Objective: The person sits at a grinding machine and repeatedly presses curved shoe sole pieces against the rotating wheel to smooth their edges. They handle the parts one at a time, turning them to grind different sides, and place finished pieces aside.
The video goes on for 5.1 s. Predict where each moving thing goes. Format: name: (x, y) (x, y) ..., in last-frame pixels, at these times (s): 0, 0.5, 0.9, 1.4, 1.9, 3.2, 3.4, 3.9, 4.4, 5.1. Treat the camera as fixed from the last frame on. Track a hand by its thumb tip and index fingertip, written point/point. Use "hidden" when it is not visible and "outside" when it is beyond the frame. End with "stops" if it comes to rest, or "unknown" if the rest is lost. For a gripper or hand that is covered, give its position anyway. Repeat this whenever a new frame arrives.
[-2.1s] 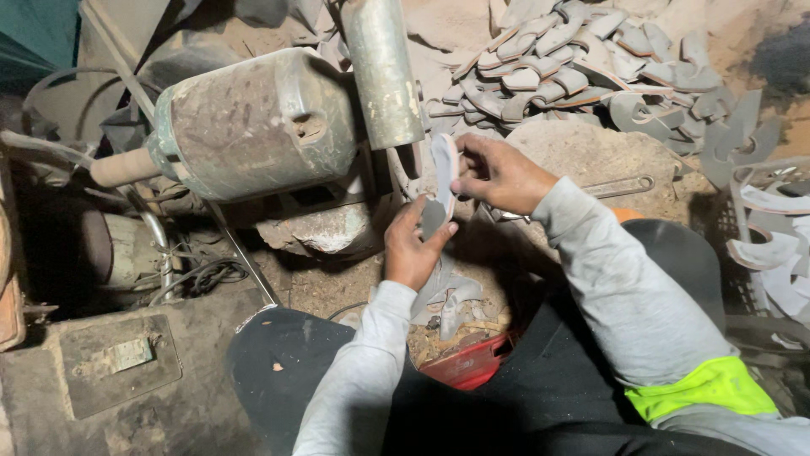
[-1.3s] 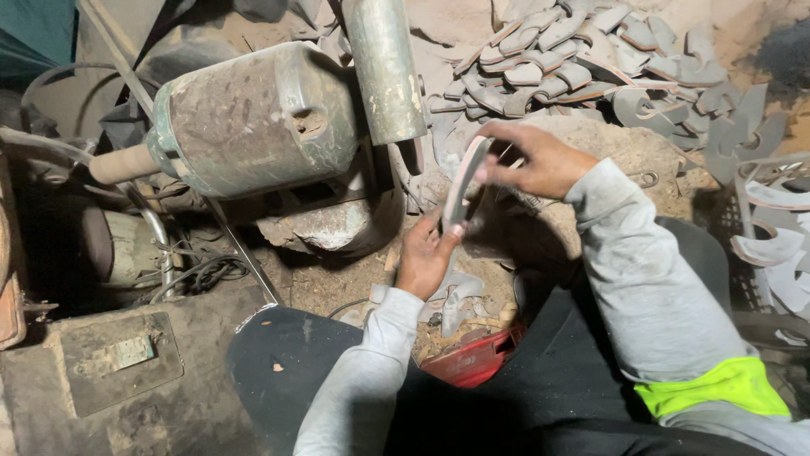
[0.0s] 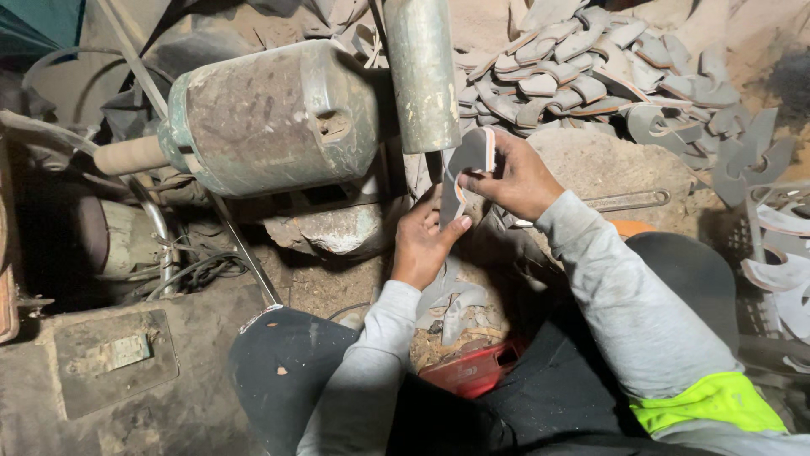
curved grey and white sole piece: (458, 167) (450, 181) (458, 183) (451, 183) (447, 203) (449, 190) (449, 202) (458, 193) (452, 183) (449, 194)
left hand: (466, 222)/(455, 197) (460, 214)/(458, 185) (463, 231)/(443, 194) (460, 215)/(457, 187) (460, 250)/(457, 225) (463, 227)/(465, 208) (461, 234)/(465, 223) (469, 243)/(444, 206) (462, 216)/(465, 193) (464, 238)/(467, 219)
right hand: (460, 181)/(459, 149) (453, 170)/(460, 145) (461, 197)/(465, 171) (453, 170)/(461, 141) (450, 213)/(450, 198) (453, 180)/(459, 166) (450, 191)/(454, 179) (470, 204)/(467, 183) (455, 168)/(461, 144) (452, 192)/(454, 175)

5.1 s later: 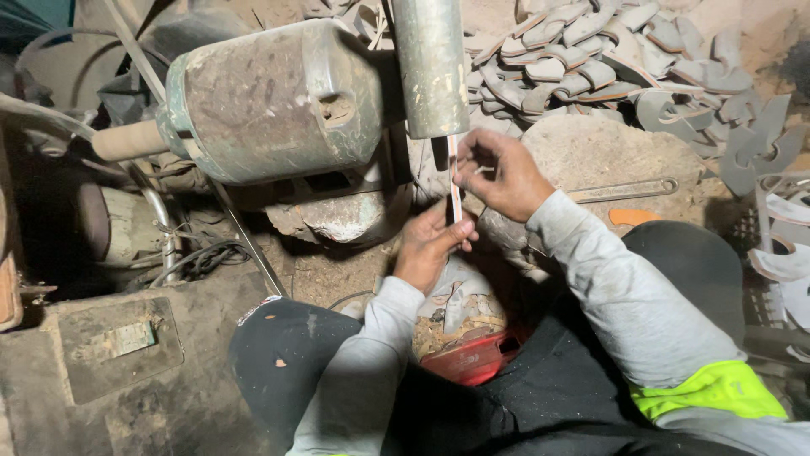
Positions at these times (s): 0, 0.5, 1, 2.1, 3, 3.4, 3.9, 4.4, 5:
curved grey and white sole piece: (454, 181) (465, 164) (456, 187) (463, 235) (459, 147) (457, 133) (454, 158) (451, 168) (458, 198)
left hand: (470, 226)/(473, 207) (480, 220)/(456, 182) (472, 234)/(473, 213) (440, 267)/(436, 238) (471, 204)/(455, 168) (468, 184)/(461, 165) (467, 184)/(463, 163) (466, 213)/(448, 181) (454, 240)/(438, 200)
right hand: (458, 179)/(461, 161) (473, 175)/(471, 149) (458, 185)/(463, 175) (489, 224)/(483, 209) (472, 180)/(470, 152) (465, 162)/(465, 131) (461, 162)/(463, 130) (464, 188)/(462, 168) (471, 204)/(466, 183)

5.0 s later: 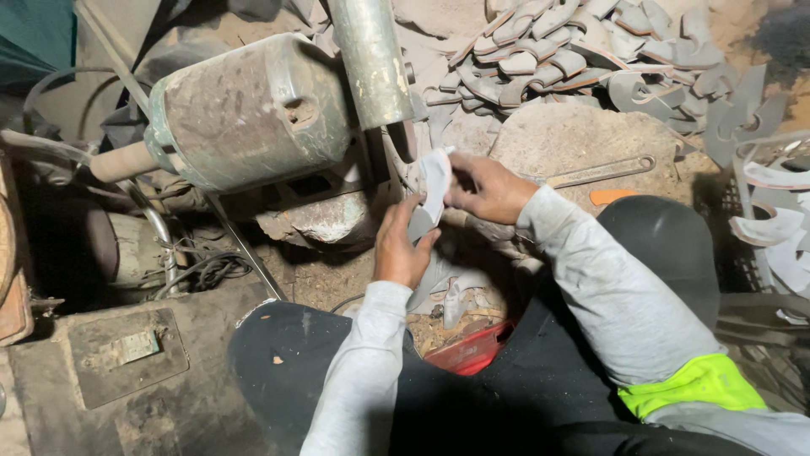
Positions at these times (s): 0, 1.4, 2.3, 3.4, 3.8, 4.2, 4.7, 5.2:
curved grey and white sole piece: (434, 193) (202, 376) hidden hidden hidden hidden hidden hidden
curved grey sole piece with orange edge: (452, 305) (448, 305) (435, 166) (440, 143) (449, 169) (465, 157) (461, 147) (455, 156)
left hand: (436, 233)/(416, 197) (238, 387)/(210, 363) (372, 299)/(360, 264) (439, 189)/(457, 197) (454, 214)/(457, 216) (502, 209)/(505, 214) (522, 190)/(527, 202) (488, 201)/(498, 207)
right hand: (445, 197)/(439, 178) (438, 272)/(445, 268) (436, 162)/(449, 140) (439, 134)/(440, 128) (446, 155)/(461, 145) (452, 150)/(454, 150) (449, 141)/(450, 132) (443, 135)/(447, 128)

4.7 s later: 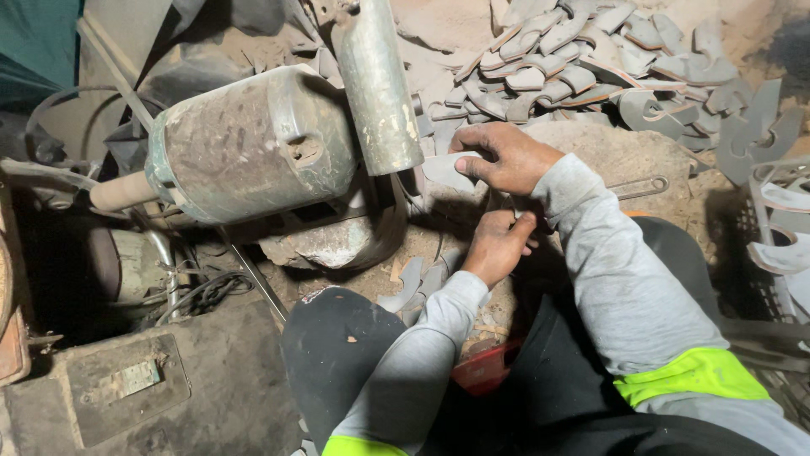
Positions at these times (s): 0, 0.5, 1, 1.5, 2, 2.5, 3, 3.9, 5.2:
curved grey sole piece with orange edge: (471, 177) (466, 186) (445, 181) (449, 194) (448, 193) (446, 173) (451, 205) (445, 174) (458, 200)
left hand: (532, 215)/(538, 226) (497, 227)/(508, 231) (434, 223)/(425, 217) (480, 230)/(480, 216) (485, 222)/(497, 223) (473, 199)/(485, 202) (491, 248)/(491, 245) (469, 201)/(484, 200) (464, 246)/(469, 229)
right hand: (458, 167)/(458, 157) (451, 159)/(455, 152) (459, 176)/(449, 163) (451, 159)/(458, 150) (439, 156)/(448, 156) (434, 129)/(444, 133) (449, 190)/(462, 178) (434, 131)/(444, 133) (468, 173)/(475, 172)

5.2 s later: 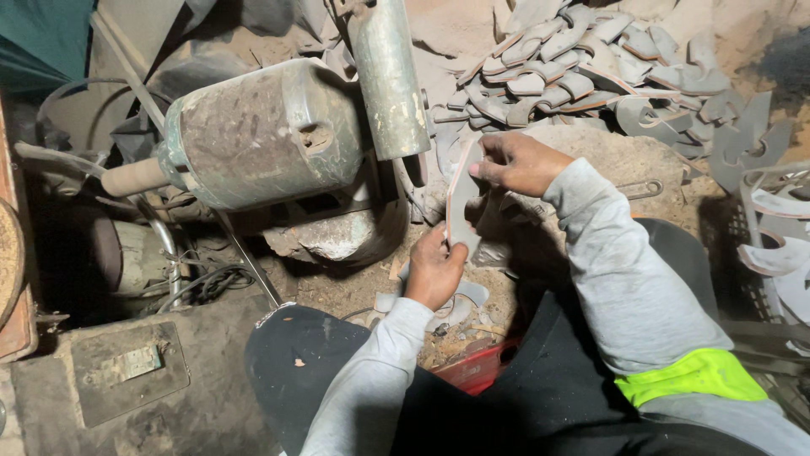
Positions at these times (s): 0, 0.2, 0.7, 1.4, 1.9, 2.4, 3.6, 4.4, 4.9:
curved grey sole piece with orange edge: (459, 196) (457, 204) (451, 185) (461, 201) (471, 191) (478, 170) (496, 176) (472, 179) (478, 192)
left hand: (465, 240)/(469, 225) (484, 230)/(495, 228) (475, 208)/(492, 210) (452, 239)/(448, 232) (457, 231)/(466, 229) (505, 225)/(516, 233) (511, 224)/(511, 230) (492, 221)/(489, 224) (511, 229)/(496, 229)
right hand: (470, 170)/(477, 170) (446, 164)/(456, 163) (435, 143)/(447, 141) (483, 182)/(482, 158) (492, 207)/(482, 189) (455, 148)/(457, 143) (473, 144)/(473, 160) (457, 157)/(448, 158) (463, 178)/(482, 171)

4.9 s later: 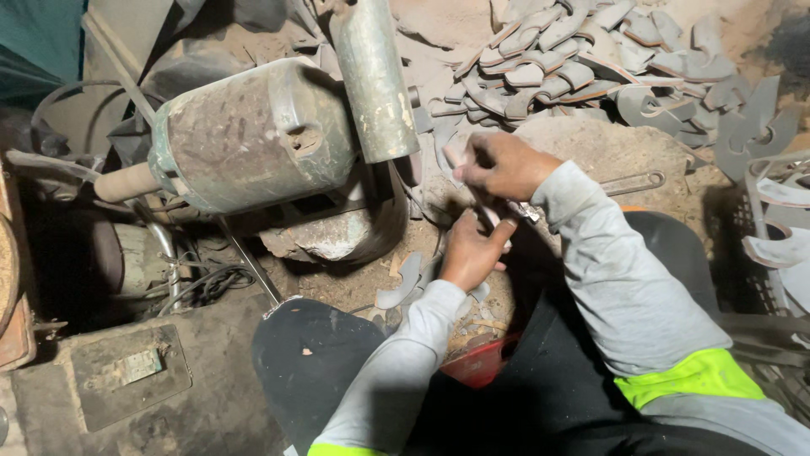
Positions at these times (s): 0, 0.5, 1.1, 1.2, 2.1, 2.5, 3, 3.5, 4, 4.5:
curved grey sole piece with orange edge: (475, 187) (451, 152) (442, 143) (441, 142) (432, 131) (434, 150) (467, 170) (455, 174) (465, 172) (433, 159)
left hand: (508, 225)/(494, 225) (505, 179)/(515, 164) (501, 166)/(524, 164) (501, 177)/(514, 177) (454, 179)/(461, 182) (477, 198)/(471, 210) (491, 219)/(488, 223) (443, 225)/(430, 187) (456, 222)/(436, 192) (454, 204)/(435, 200)
right hand: (458, 174)/(478, 166) (449, 149)/(462, 154) (445, 145)/(460, 145) (443, 142)/(461, 142) (432, 126)/(444, 124) (436, 145)/(447, 138) (472, 168)/(478, 163) (458, 148)/(460, 126) (478, 151)/(454, 139) (445, 172)/(443, 144)

